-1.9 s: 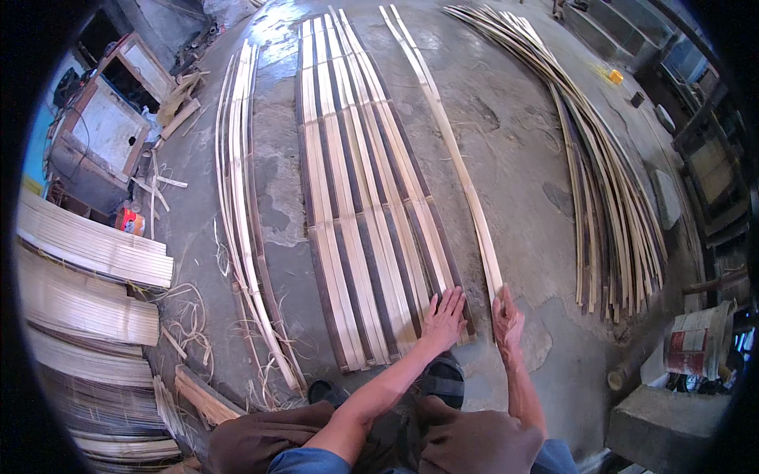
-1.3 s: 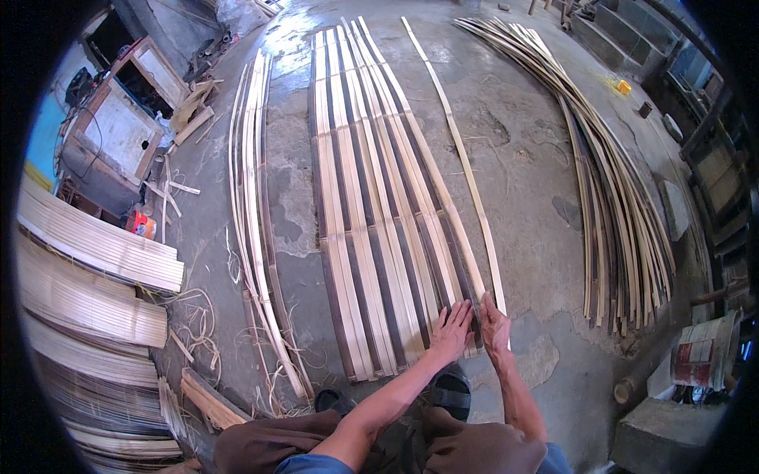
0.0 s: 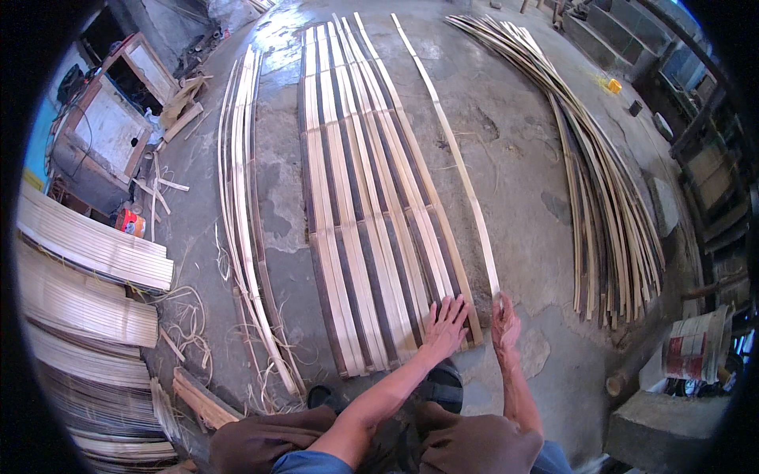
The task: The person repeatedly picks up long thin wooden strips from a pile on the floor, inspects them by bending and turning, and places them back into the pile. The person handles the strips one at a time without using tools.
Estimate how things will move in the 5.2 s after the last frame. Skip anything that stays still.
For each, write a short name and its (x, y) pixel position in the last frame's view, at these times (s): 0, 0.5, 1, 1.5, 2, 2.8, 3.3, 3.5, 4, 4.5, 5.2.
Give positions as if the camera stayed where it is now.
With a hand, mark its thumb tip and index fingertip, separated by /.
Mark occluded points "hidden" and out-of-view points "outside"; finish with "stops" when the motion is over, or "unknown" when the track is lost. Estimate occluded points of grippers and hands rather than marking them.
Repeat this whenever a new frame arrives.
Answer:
pale bamboo strip: (458, 158) (427, 159) (427, 161) (416, 149) stops
dark-faced bamboo strip bundle: (255, 190) (255, 190) (255, 190) (255, 190) (255, 190) (255, 190) (276, 226) (280, 232) (286, 237) (286, 238) (284, 248)
dark-faced bamboo strip bundle: hidden hidden hidden hidden hidden (229, 231) (236, 266) (236, 276) (238, 274) (240, 269) (235, 276)
right hand: (495, 305)/(502, 293) (477, 295)/(480, 282) (475, 296)/(477, 283) (477, 300)/(480, 282) (491, 281)/(496, 268) (384, 308)/(389, 306) (298, 384)/(310, 382) (295, 382)/(299, 391) (302, 382)/(305, 383) (303, 382)/(312, 385) (303, 378)/(311, 381)

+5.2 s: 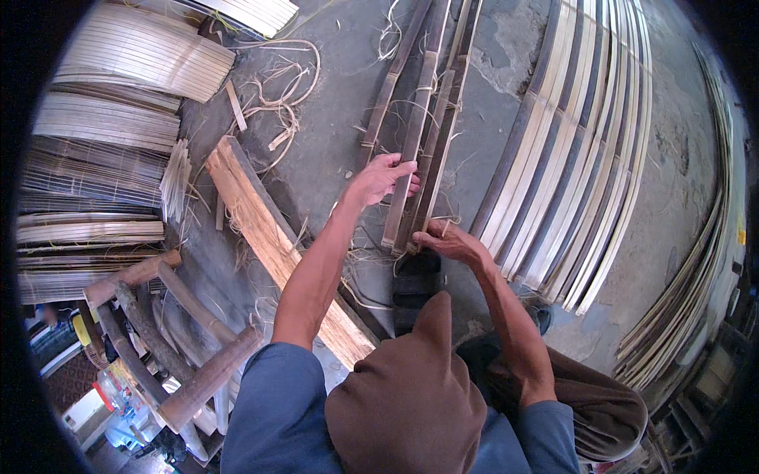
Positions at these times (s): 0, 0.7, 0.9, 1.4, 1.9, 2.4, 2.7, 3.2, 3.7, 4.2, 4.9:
dark-faced bamboo strip bundle: (459, 73) (461, 46) (459, 36) (459, 66) (464, 12) (385, 10) (391, 35) (400, 81) (385, 108) (366, 61) (413, 51)
dark-faced bamboo strip bundle: (428, 66) (468, 32) (475, 20) (463, 51) (474, 39) stops
left hand: (417, 164)/(416, 168) (440, 141)/(443, 163) (437, 130)/(440, 155) (432, 155)/(429, 177) (336, 191)/(356, 175) (251, 201)/(254, 176) (224, 261)/(209, 243) (168, 181)/(162, 159) (277, 50)/(280, 36) (200, 326)/(183, 317) (359, 173)/(351, 188)
right hand: (415, 234)/(414, 238) (404, 241)/(403, 245) (401, 230)/(403, 237) (390, 238)/(395, 249) (396, 169)/(394, 192) (316, 186)/(329, 196) (239, 119)/(284, 120) (269, 128)/(285, 153) (311, 105)/(297, 135) (251, 194)/(281, 193) (383, 228)/(377, 219)

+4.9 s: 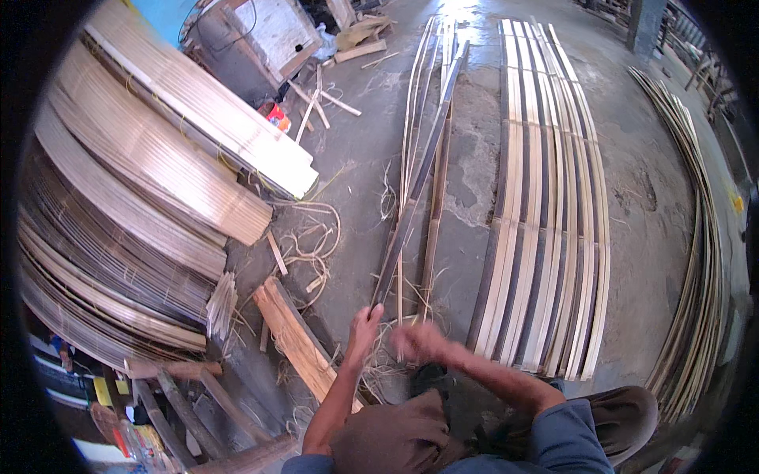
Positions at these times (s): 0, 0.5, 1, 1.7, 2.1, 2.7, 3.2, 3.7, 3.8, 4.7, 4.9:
dark-faced bamboo strip bundle: (413, 201) (444, 187) (278, 295) (393, 198) (443, 173) (463, 196) (482, 180) (333, 223) (258, 296) (425, 196) (442, 200)
left hand: (380, 304)/(375, 317) (395, 353)/(401, 367) (386, 355)/(392, 361) (369, 373)/(381, 379) (403, 336)/(403, 351) (405, 366)/(403, 373) (428, 362)/(432, 376) (408, 355)/(411, 364) (404, 357)/(409, 366) (414, 310)/(409, 318) (421, 343)/(417, 353)
right hand: (401, 343)/(396, 337) (443, 183)/(418, 197) (272, 309)/(281, 312) (389, 189)/(385, 212) (426, 268)/(397, 280) (455, 192)/(447, 203) (481, 168)/(465, 181) (321, 239)/(326, 248) (279, 317)/(288, 303) (405, 269)/(395, 288) (447, 231)/(423, 240)

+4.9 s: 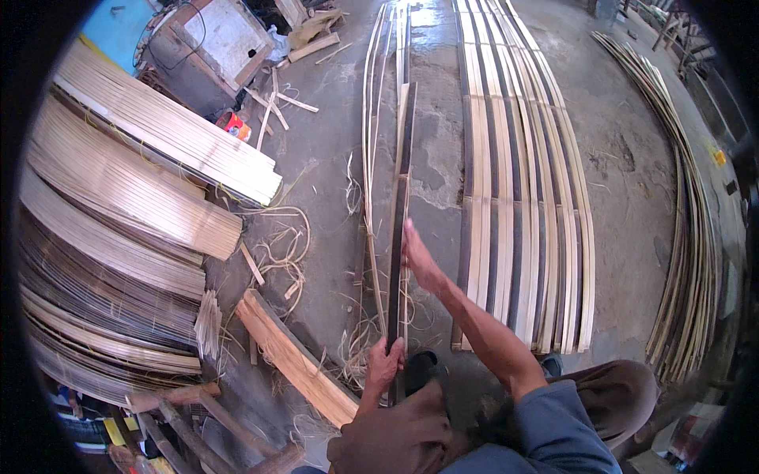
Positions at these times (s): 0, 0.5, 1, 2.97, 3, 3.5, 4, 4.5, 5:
dark-faced bamboo strip bundle: (402, 190) (407, 207) (411, 182) (406, 237) (409, 237) (399, 273) (385, 331) (424, 253) (408, 236)
left hand: (403, 339)/(401, 349) (406, 353)/(411, 364) (399, 356)/(406, 366) (412, 320)/(406, 324) (414, 320)/(408, 325) (414, 325)/(420, 332) (412, 324)/(413, 333) (418, 313)/(429, 333) (401, 299)/(418, 316)
right hand: (411, 220)/(388, 233) (400, 228)/(404, 242) (414, 157)/(397, 176) (400, 208)/(395, 230) (403, 208)/(398, 229) (362, 230)/(374, 260) (312, 347)/(341, 355) (424, 207)/(412, 225) (402, 225)/(397, 242)

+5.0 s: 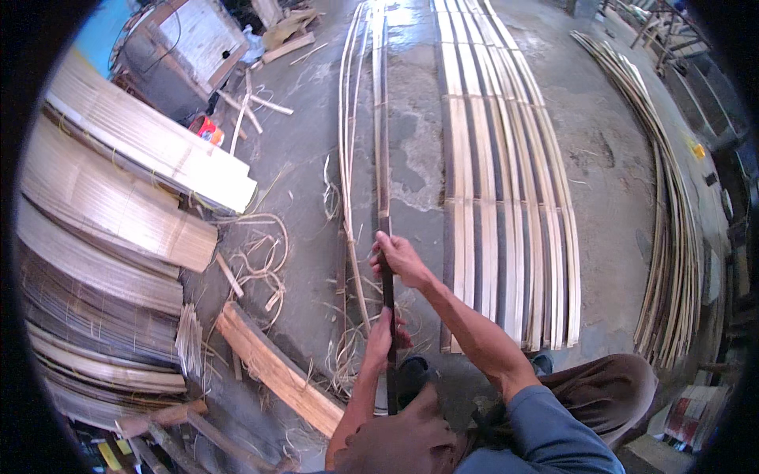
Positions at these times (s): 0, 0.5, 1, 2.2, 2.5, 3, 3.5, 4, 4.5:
dark-faced bamboo strip bundle: (385, 243) (383, 230) (388, 240) (403, 116) (479, 76) (516, 118) (617, 165) (596, 199) (586, 205)
left hand: (383, 307)/(402, 324) (372, 307)/(384, 322) (349, 282)/(365, 285) (344, 297)/(366, 299) (393, 351)/(404, 359) (480, 216)/(474, 244) (608, 191)/(607, 215) (592, 311)/(588, 311) (576, 313)/(572, 316)
right hand: (379, 232)/(375, 250) (398, 247)/(392, 254) (390, 277)/(381, 293) (387, 151)/(392, 158) (468, 71)/(478, 76) (494, 267)/(488, 239) (593, 300)/(603, 278) (571, 357)/(589, 336) (593, 334)/(595, 327)

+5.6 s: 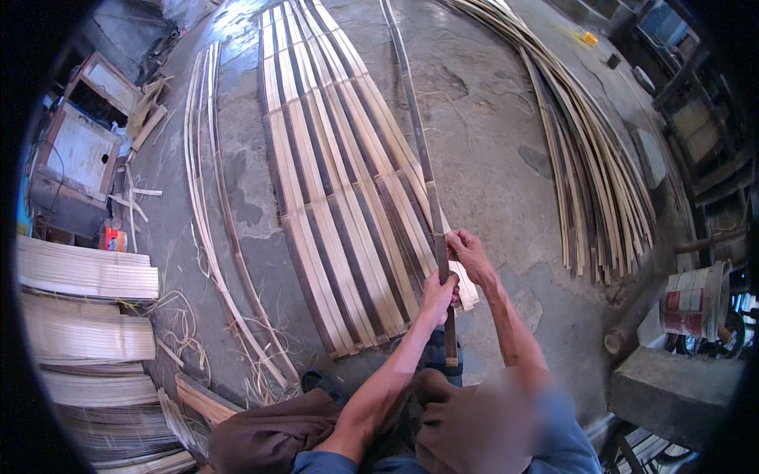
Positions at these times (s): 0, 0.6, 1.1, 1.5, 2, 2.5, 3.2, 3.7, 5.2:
dark-faced bamboo strip bundle: (427, 166) (429, 165) (420, 167) (429, 158) (425, 147) (462, 133) (416, 133) (406, 127) (397, 124)
left hand: (459, 276)/(455, 276) (449, 267)/(459, 279) (447, 269)/(454, 275) (464, 269)/(464, 273) (468, 262)/(467, 268) (468, 271)/(461, 255) (455, 283)/(455, 257) (452, 284)/(455, 258) (464, 288)/(463, 261)
right hand: (453, 231)/(446, 241) (455, 224)/(461, 228) (458, 238)/(455, 223) (448, 242)/(449, 238) (463, 271)/(471, 249) (520, 277)/(527, 272) (473, 264)/(476, 250) (470, 260)/(472, 247) (506, 265)/(514, 253)

